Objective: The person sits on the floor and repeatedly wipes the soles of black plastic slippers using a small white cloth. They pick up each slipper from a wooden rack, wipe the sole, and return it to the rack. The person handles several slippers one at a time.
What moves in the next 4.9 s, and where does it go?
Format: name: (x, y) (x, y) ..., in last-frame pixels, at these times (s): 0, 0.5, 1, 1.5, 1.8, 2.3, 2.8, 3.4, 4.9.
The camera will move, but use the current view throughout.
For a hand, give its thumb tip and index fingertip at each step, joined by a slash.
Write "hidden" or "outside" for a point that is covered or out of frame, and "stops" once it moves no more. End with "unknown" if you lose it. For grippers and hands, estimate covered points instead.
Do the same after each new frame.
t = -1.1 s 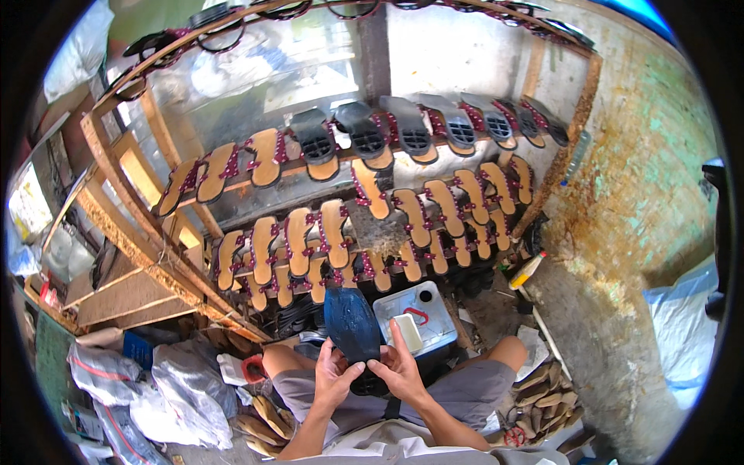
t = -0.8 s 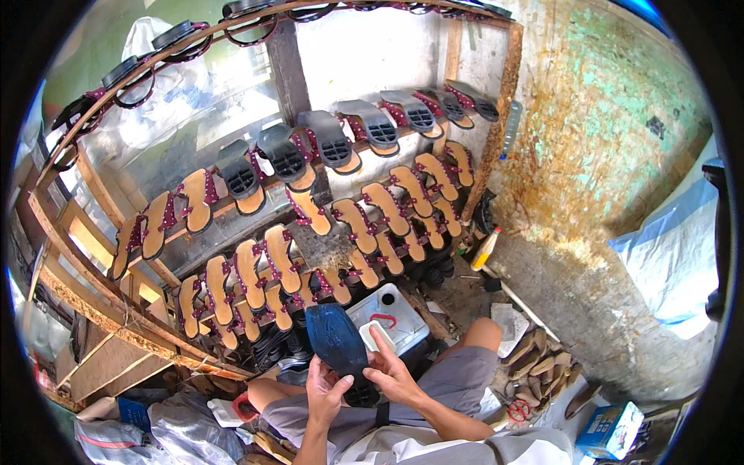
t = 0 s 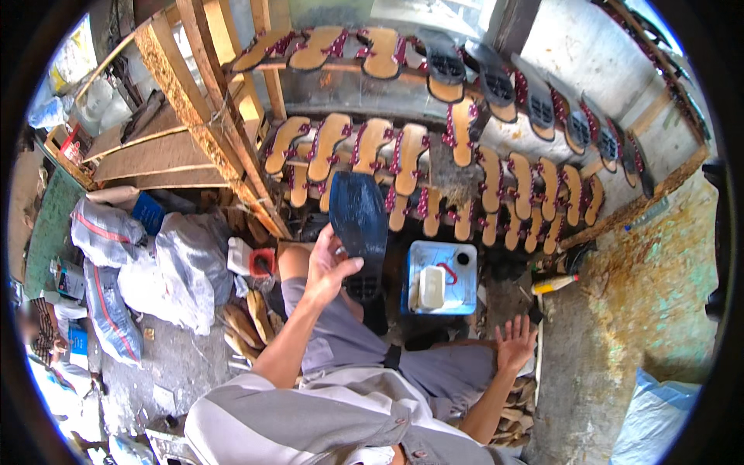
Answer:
glossy blue-black slipper sole: (359, 232) (355, 220) (356, 205) (360, 206) (365, 207) (351, 207) (346, 204) (355, 199) (366, 211)
black plastic slipper sole: (625, 155) (625, 155) (625, 155) (625, 155) (625, 155) (625, 155) (625, 155) (625, 155) (641, 122)
left hand: (360, 263)/(344, 218) (359, 251)/(342, 210) (362, 236)/(347, 199) (367, 234)/(348, 195) (371, 236)/(352, 197) (354, 237)/(337, 198) (351, 233)/(331, 194) (361, 229)/(340, 190) (368, 236)/(354, 202)
right hand: (537, 333)/(527, 317) (533, 329)/(524, 314) (528, 324)/(520, 312) (523, 320)/(514, 309) (518, 317)/(510, 308) (508, 294)/(510, 289) (538, 261)/(550, 251) (547, 263)/(559, 252) (635, 147)/(669, 131)

